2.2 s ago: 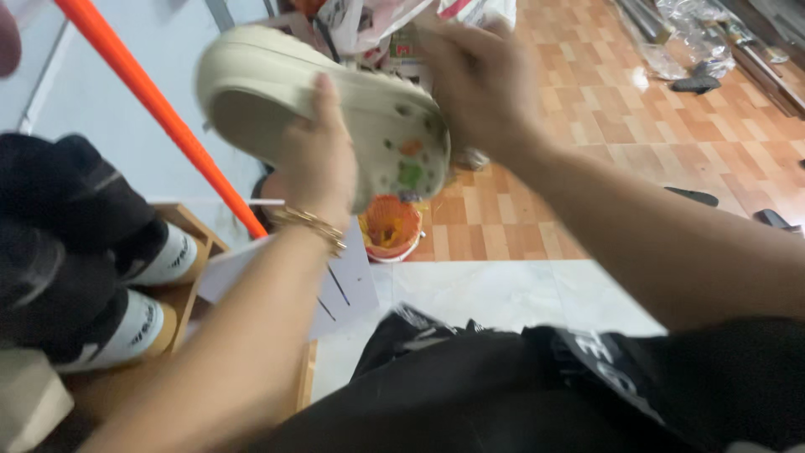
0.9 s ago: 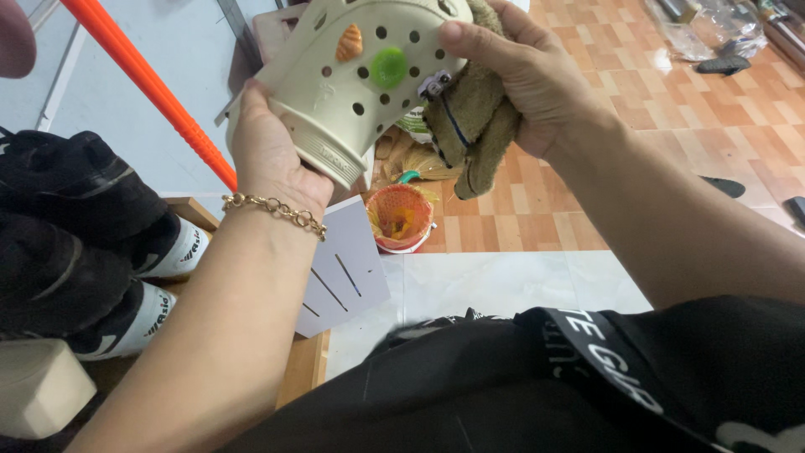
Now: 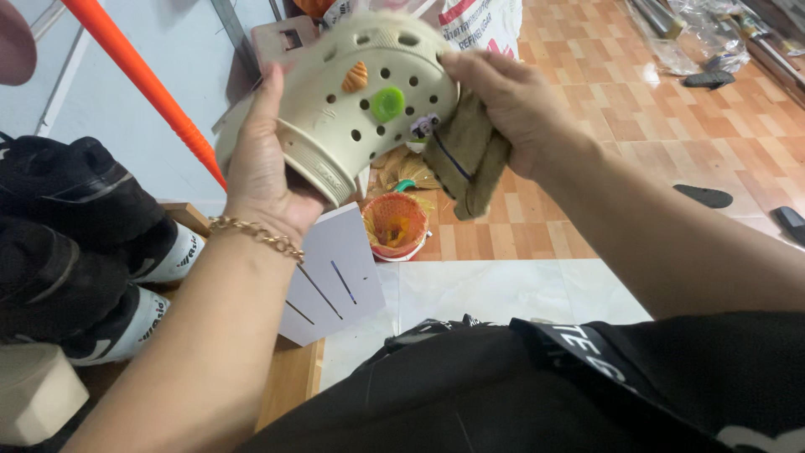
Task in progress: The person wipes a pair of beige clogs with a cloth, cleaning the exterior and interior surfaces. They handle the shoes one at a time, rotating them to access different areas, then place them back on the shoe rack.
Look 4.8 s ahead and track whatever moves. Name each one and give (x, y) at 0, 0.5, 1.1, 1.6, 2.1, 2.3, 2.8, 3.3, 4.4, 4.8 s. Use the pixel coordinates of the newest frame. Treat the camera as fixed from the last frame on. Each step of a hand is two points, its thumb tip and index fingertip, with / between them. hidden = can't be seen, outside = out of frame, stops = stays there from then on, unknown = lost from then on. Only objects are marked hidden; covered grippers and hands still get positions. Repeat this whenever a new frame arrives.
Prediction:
beige clog with green and orange charms: (340, 107) (305, 115) (292, 112) (360, 85) (397, 151) (392, 167) (407, 179) (398, 183) (400, 190) (389, 196)
olive-brown cloth: (468, 151) (443, 117) (447, 59) (448, 177) (497, 172) (505, 183) (482, 134) (457, 105) (428, 93) (416, 101)
left hand: (286, 81)/(310, 85) (314, 74)/(321, 68) (287, 80)/(300, 70) (285, 72)/(315, 60) (429, 126)/(375, 34) (431, 140)/(389, 77) (434, 138)/(390, 86) (421, 127)/(368, 83) (344, 69)/(391, 69) (339, 66)/(387, 73)
right hand: (457, 68)/(450, 72) (428, 71)/(429, 55) (432, 50)/(421, 35) (434, 113)/(433, 67) (450, 136)/(430, 63) (459, 153)/(429, 93) (449, 52)/(453, 66) (461, 54)/(456, 67) (407, 32)/(413, 41) (400, 86)/(402, 71)

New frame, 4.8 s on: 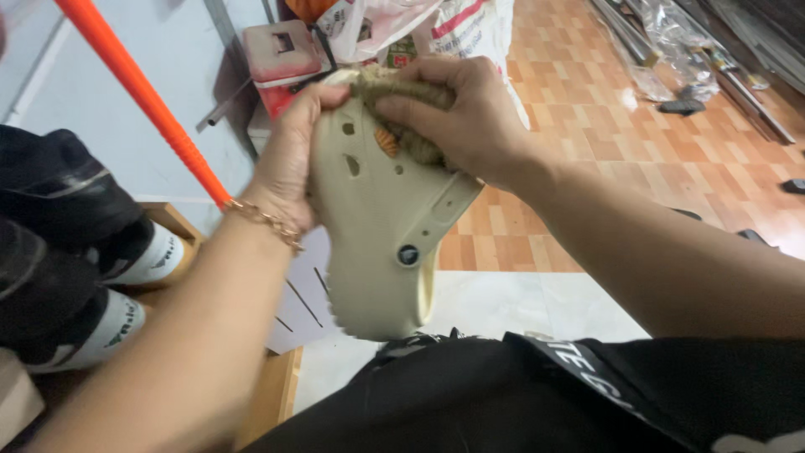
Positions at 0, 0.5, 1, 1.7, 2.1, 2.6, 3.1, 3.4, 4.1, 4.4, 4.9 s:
beige clog with green and orange charms: (384, 208) (388, 191) (386, 182) (344, 111) (349, 122) (370, 129) (368, 146) (312, 109) (343, 116) (337, 114) (350, 100)
olive-brown cloth: (413, 116) (480, 139) (456, 115) (457, 237) (434, 148) (462, 166) (490, 118) (360, 111) (417, 107) (419, 139) (461, 108)
left hand: (341, 79)/(387, 88) (339, 64)/(380, 70) (344, 73)/(373, 79) (252, 6)/(253, 14) outside/(254, 9) outside/(322, 27) (344, 98)/(316, 121) (265, 59)/(312, 50) (252, 49)/(325, 27) (245, 34)/(338, 32) (359, 78)/(318, 67)
right hand: (398, 100)/(400, 86) (443, 120)/(427, 95) (431, 97)/(425, 77) (448, 177)/(435, 185) (438, 104)/(420, 98) (434, 85)/(429, 106) (425, 85)/(435, 85) (375, 163)/(367, 135) (379, 14)/(390, 18) (390, 99)/(392, 97) (433, 52)/(424, 54)

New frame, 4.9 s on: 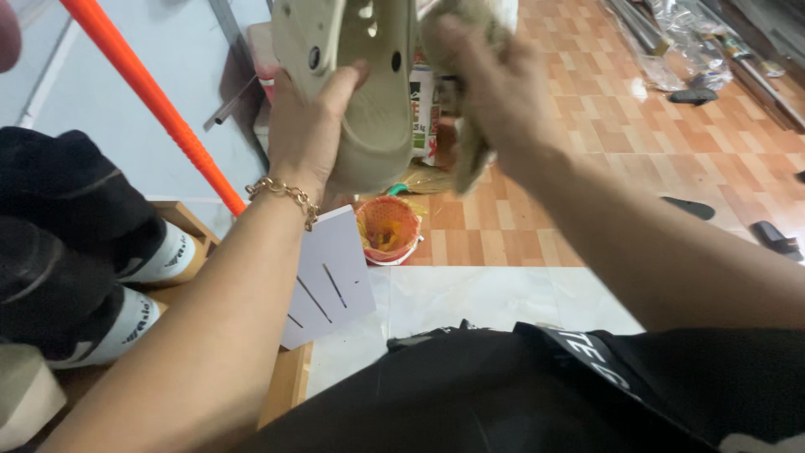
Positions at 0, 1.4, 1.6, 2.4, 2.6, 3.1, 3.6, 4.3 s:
beige clog with green and orange charms: (355, 88) (361, 78) (328, 106) (346, 112) (298, 82) (324, 96) (348, 123) (318, 138)
olive-brown cloth: (468, 94) (428, 226) (467, 144) (424, 125) (374, 85) (482, 114) (433, 116) (426, 117)
left hand: (363, 65)/(323, 54) (370, 93)/(289, 24) (315, 111)/(341, 118) (346, 113)/(371, 108) (355, 74)/(387, 64) (320, 106)/(356, 101) (337, 131)/(368, 133) (293, 150)/(272, 91)
right hand: (439, 36)/(430, 39) (432, 196)/(401, 179) (483, 117)/(459, 104) (368, 88)/(372, 75) (366, 120)/(378, 64) (464, 98)/(468, 86) (391, 39)/(395, 27) (390, 26)/(370, 43)

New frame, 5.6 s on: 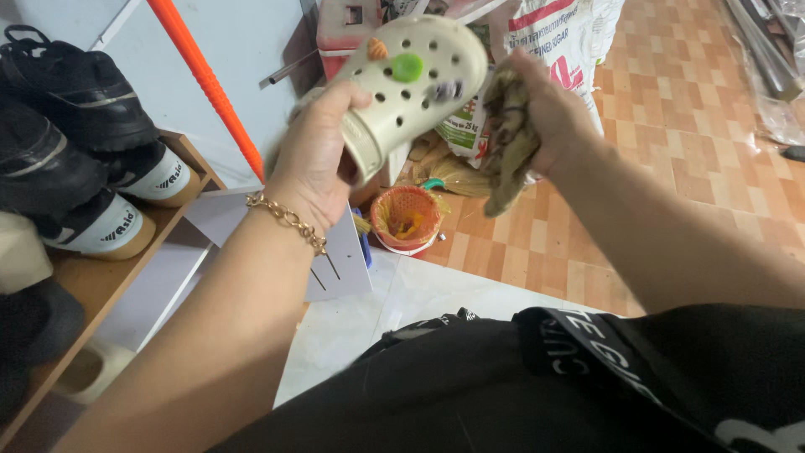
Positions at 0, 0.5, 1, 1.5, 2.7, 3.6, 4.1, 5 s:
beige clog with green and orange charms: (387, 94) (318, 96) (326, 115) (207, 255) hidden outside outside outside
olive-brown cloth: (508, 136) (489, 117) (450, 96) (375, 275) (217, 340) (115, 364) (76, 422) (123, 399)
beige clog: (96, 371) (96, 371) (96, 371) (96, 371) hidden (9, 401) outside outside
left hand: (363, 92)/(380, 87) (346, 97)/(351, 95) (286, 105)/(306, 100) (159, 257)/(162, 231) (79, 441)/(75, 450) outside/(61, 452) outside/(27, 451) outside
right hand: (518, 42)/(494, 69) (459, 64)/(457, 58) (440, 85)/(433, 52) (361, 267)/(348, 252) (186, 348)/(192, 343) (43, 365)/(58, 348) outside/(21, 414) (41, 418)/(64, 411)

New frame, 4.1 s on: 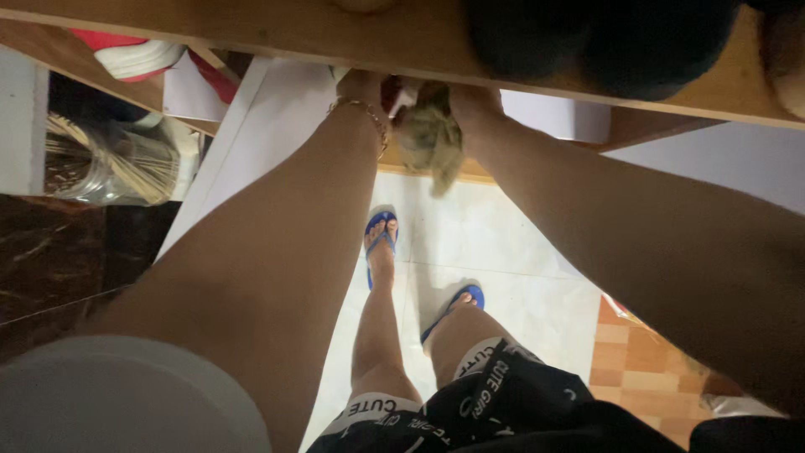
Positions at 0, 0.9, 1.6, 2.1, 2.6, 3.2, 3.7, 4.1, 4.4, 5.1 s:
beige clog with green and orange charms: (366, 79) (354, 94) hidden hidden hidden hidden hidden hidden hidden hidden
olive-brown cloth: (430, 136) (450, 171) outside outside outside outside hidden hidden outside outside
beige clog: (410, 91) (419, 104) hidden hidden hidden hidden hidden hidden hidden hidden
left hand: (379, 61)/(391, 78) (391, 90)/(390, 122) unknown
right hand: (457, 49)/(439, 75) (436, 100)/(436, 110) outside/(798, 183) outside unknown

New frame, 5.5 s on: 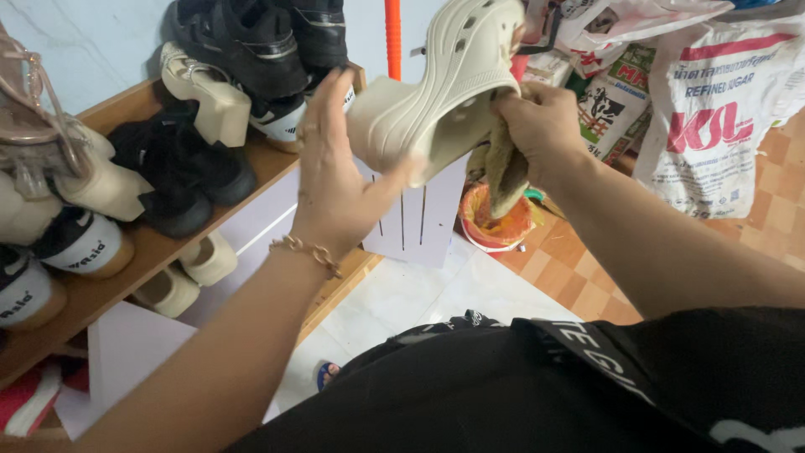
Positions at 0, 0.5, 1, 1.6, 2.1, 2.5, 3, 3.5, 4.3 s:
olive-brown cloth: (506, 164) (469, 171) (510, 51) (444, 72) (468, 92) (512, 92) (488, 125) (518, 61) (506, 79)
cream platform clog with brown charms: (434, 94) (392, 85) (399, 106) (321, 117) (324, 108) (336, 117) (371, 112) (366, 110) (386, 68)
left hand: (416, 153)/(363, 90) (467, 38)/(473, 62) (393, 44)/(441, 34) (424, 114)/(423, 114) (421, 143)/(418, 117) (418, 132)/(422, 114) (380, 70)/(406, 65) (399, 58)/(422, 63) (324, 19)/(372, 2)
right hand: (493, 101)/(491, 102) (455, 102)/(459, 101) outside (442, 31)/(428, 30) (435, 57)/(436, 42) (455, 50)/(456, 35) (467, 74)/(468, 64) (507, 13)/(502, 17) (507, 27)/(512, 7)

